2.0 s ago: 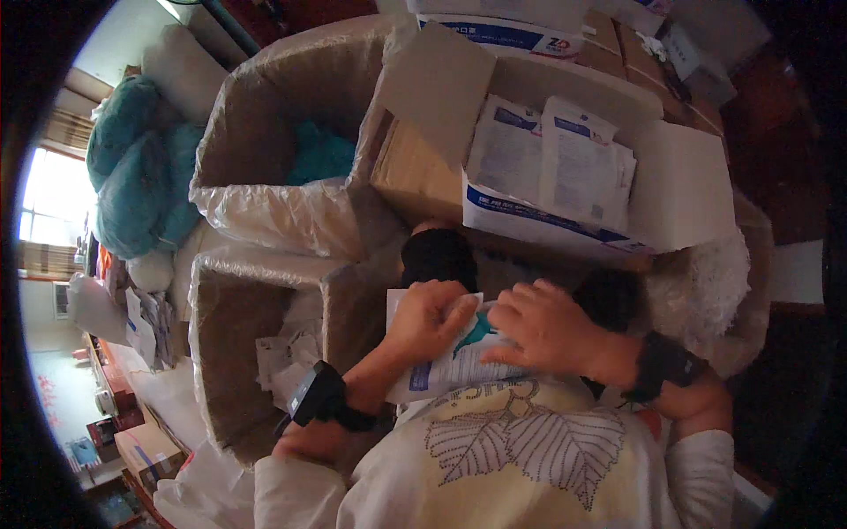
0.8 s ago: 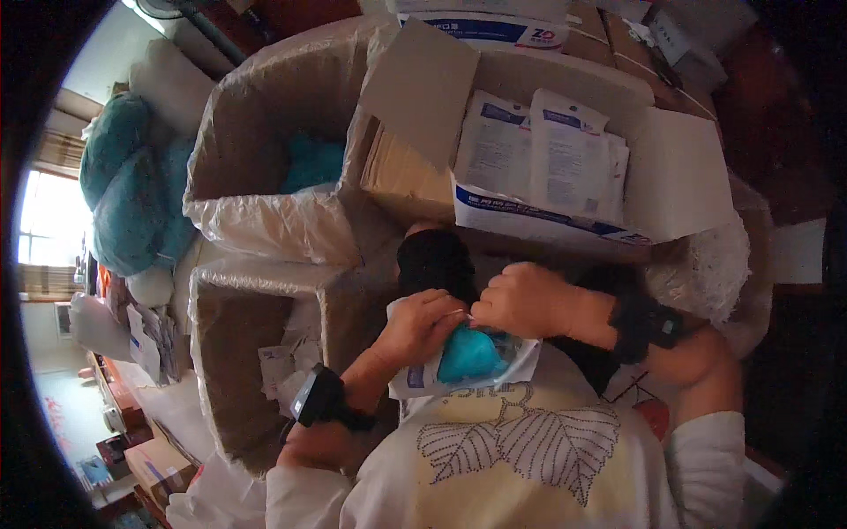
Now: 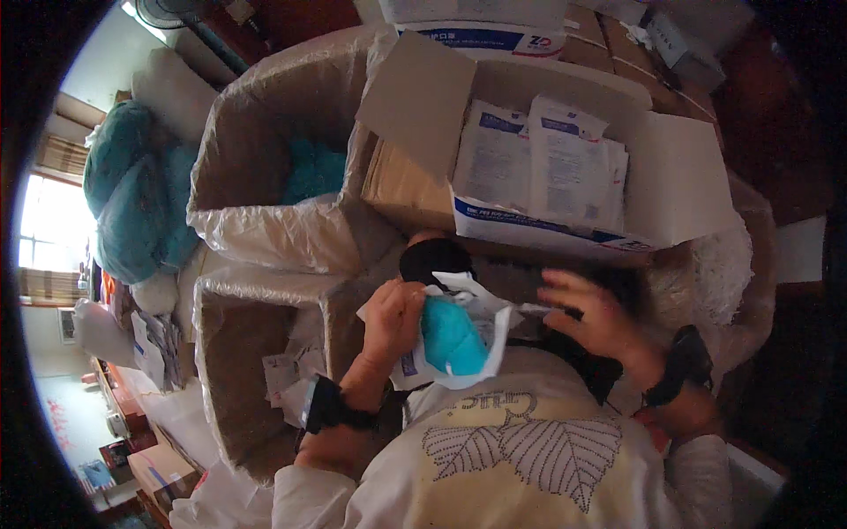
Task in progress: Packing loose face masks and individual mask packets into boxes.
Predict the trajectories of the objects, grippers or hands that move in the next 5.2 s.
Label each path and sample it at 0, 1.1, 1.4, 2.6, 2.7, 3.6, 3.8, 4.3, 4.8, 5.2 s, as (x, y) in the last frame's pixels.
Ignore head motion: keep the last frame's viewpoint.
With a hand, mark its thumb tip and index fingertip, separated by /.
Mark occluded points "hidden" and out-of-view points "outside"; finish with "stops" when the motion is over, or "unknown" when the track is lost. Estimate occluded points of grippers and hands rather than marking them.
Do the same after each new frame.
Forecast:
white mask wrappers: (450, 337) (435, 346) (442, 340) (431, 344) (430, 344) (443, 348) (441, 352) (437, 339) (434, 344) (420, 343)
bunch of teal face masks: (453, 337) (458, 337) (570, 294) (496, 365) (495, 365) (593, 338) (538, 360) (501, 369) (492, 374) (501, 331)
left hand: (420, 295)/(419, 295) (414, 310)/(410, 300) (418, 308)/(415, 296) (420, 316)/(416, 295) (420, 315)/(416, 294) (401, 330)/(404, 318) (414, 339)/(421, 326) (416, 324)/(421, 306) (428, 323)/(435, 311) (401, 310)/(400, 291)
right hand: (544, 329)/(542, 296) (485, 328)/(472, 312) (512, 268)/(494, 257) (450, 321)/(447, 316) (446, 327)/(443, 319) (565, 254)/(549, 268) (486, 321)/(484, 318) (459, 328)/(455, 319) (452, 350)/(455, 338) (485, 299)/(478, 307)

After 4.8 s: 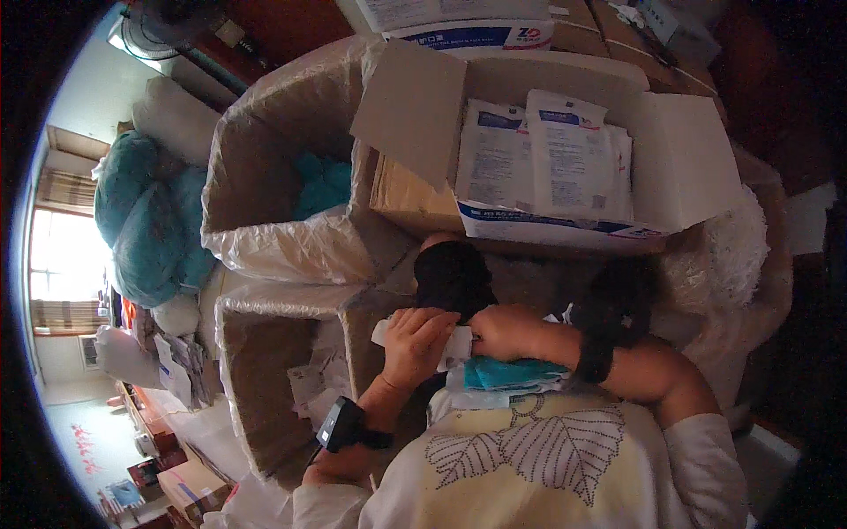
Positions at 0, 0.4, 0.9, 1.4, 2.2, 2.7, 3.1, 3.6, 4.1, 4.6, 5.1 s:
white mask wrappers: (453, 346) (439, 347) (459, 352) (254, 414) hidden hidden hidden hidden hidden hidden hidden
bunch of teal face masks: (512, 373) (518, 329) (537, 311) (545, 287) (633, 334) (533, 301) (534, 308) (478, 268) (515, 295) (497, 300) (498, 260)
left hand: (444, 327)/(451, 314) (417, 315)/(415, 297) (486, 377)/(486, 347) (249, 425)/(235, 427) (478, 246)/(489, 232) (456, 292)/(495, 259) (497, 318)/(496, 266) (431, 278)/(443, 257) (450, 278)/(466, 259) (439, 289)/(466, 255) (474, 278)/(445, 215)
right hand: (471, 351)/(474, 339) (500, 298)/(494, 307) (517, 310)/(520, 306) (557, 260)/(555, 271) (641, 252)/(608, 270) (553, 238)/(562, 241) (547, 241)/(559, 243) (565, 292)/(567, 285) (595, 287)/(586, 287) (515, 275)/(522, 253) (531, 232)/(535, 195)

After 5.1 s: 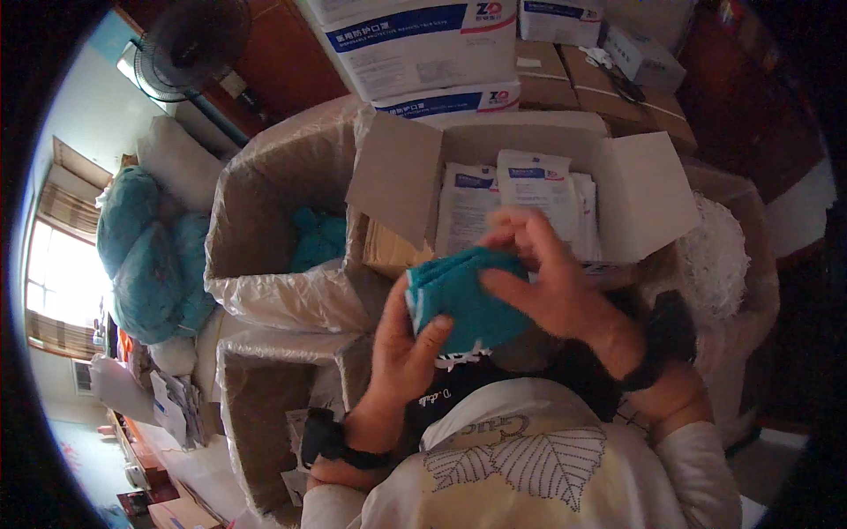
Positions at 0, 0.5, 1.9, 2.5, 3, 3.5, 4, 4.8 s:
bunch of teal face masks: (466, 302) (459, 121) (535, 117) (480, 219) (469, 366) (441, 342) (419, 324) (488, 337)
white elastic mask straps: hidden (488, 267) (530, 273) (463, 362) (419, 342) (442, 339) (448, 326) (445, 340)
left hand: (447, 317)/(423, 267) (487, 299)/(500, 279) (542, 321)/(552, 292) (470, 444)/(478, 402) (394, 316)/(416, 328) (428, 321)/(457, 310) (452, 322)/(472, 312) (415, 329)/(434, 343)
right hand: (490, 277)/(494, 246) (561, 108)/(548, 63) (594, 104)/(580, 82) (507, 205)/(499, 206) (486, 327)/(487, 312) (457, 327)/(461, 355) (468, 342)/(472, 342) (501, 388)/(503, 390)

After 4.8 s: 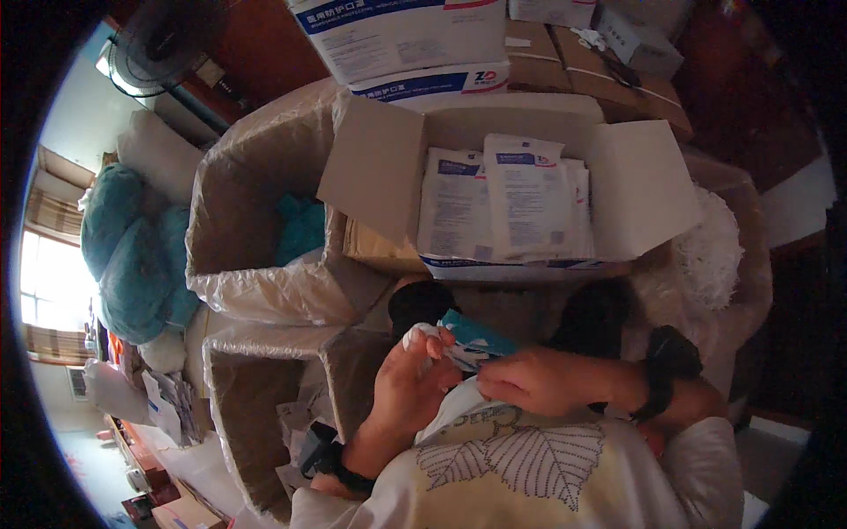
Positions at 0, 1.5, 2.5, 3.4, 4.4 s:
bunch of teal face masks: (476, 339) (469, 345) (457, 302) (467, 295) (395, 331)
white elastic mask straps: (430, 341) (418, 337) (416, 325) (424, 331) (339, 308)
left hand: (398, 331)/(419, 345) (390, 318)/(407, 336) (390, 306)/(414, 310) (398, 312)/(423, 321) (314, 303)/(332, 305)
right hand: (490, 391)/(493, 391) (488, 389)/(497, 389) (438, 367)/(433, 349) (439, 345)/(435, 325) (499, 366)/(498, 380)

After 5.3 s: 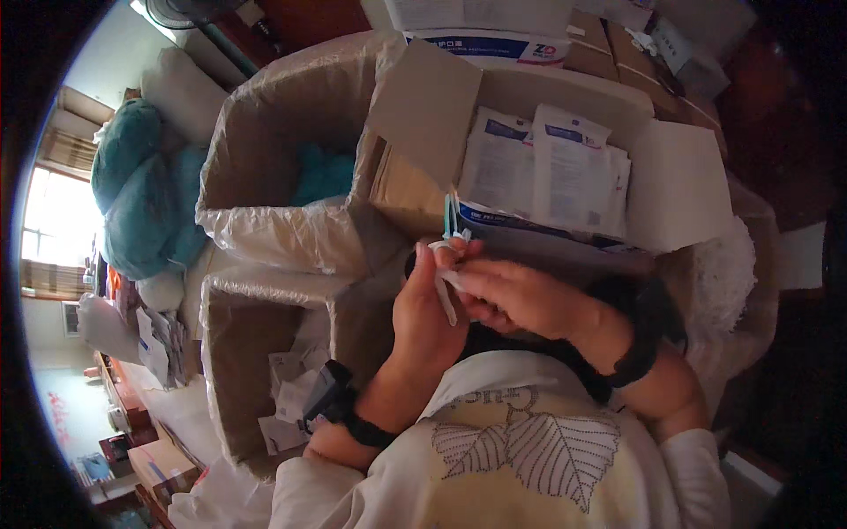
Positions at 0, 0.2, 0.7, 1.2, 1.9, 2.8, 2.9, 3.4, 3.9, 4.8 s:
bunch of teal face masks: (453, 218) (461, 246) (424, 298) (468, 321) (492, 366) (491, 340) (489, 342) (481, 366) (480, 357) (436, 369)
white elastic mask straps: (446, 275) (446, 299) (357, 289) (424, 291) (503, 304) (494, 272) (496, 259) (484, 318) (537, 264) (626, 263)
left hand: (416, 250)/(447, 252) (419, 266)/(433, 285) (305, 262)/(315, 281) (370, 270)/(389, 287) (477, 331)/(481, 333) (461, 299)/(455, 292) (465, 309)/(455, 301) (471, 343)/(460, 326) (455, 316)/(447, 300) (437, 314)/(454, 315)
right hand: (464, 279)/(454, 294) (491, 343)/(499, 346) (575, 329)/(569, 336) (499, 332)/(512, 254) (508, 341)/(502, 315) (535, 247)/(514, 261) (509, 269)/(494, 283) (501, 358)/(510, 344) (545, 294)/(522, 281) (627, 298)/(621, 279)

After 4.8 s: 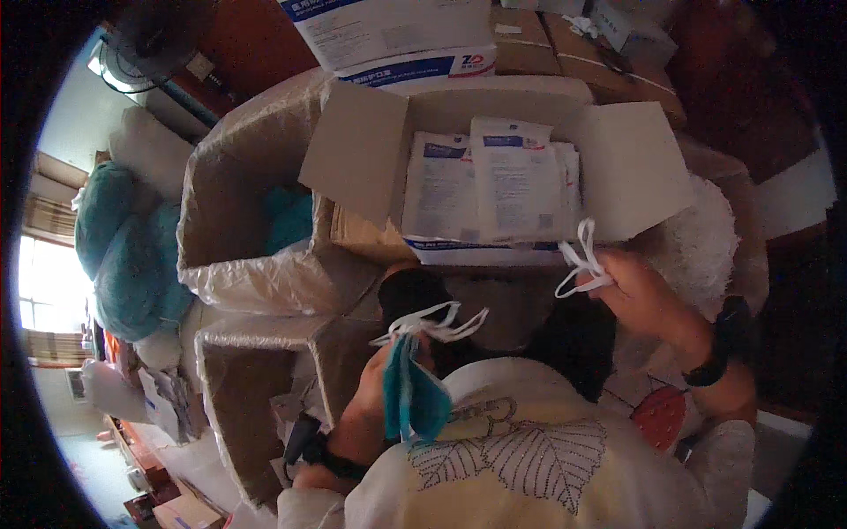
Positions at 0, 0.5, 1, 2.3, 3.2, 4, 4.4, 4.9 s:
bunch of teal face masks: (413, 394) (381, 413) (456, 394) (402, 368) hidden hidden hidden hidden
white elastic mask straps: (582, 262) (442, 374) (470, 347) (624, 337) hidden hidden hidden hidden
stack of sealed mask packets: (513, 179) (513, 179) (513, 179) (513, 179) (513, 179) (517, 180) (547, 137) (583, 138)
left hand: (404, 342)/(422, 340) (442, 361)/(471, 373) (464, 354)/(453, 329) (375, 345)/(403, 344) (332, 236)/(331, 213) (493, 260)/(487, 230) (485, 254)/(480, 227) (515, 172)/(508, 140)
right hand: (589, 297)/(579, 279) (454, 391)/(424, 366) (468, 365)/(478, 350) (634, 310)/(626, 309) (636, 145)/(623, 140) (545, 185)/(553, 182) (587, 140)/(583, 123) (648, 120)/(630, 102)

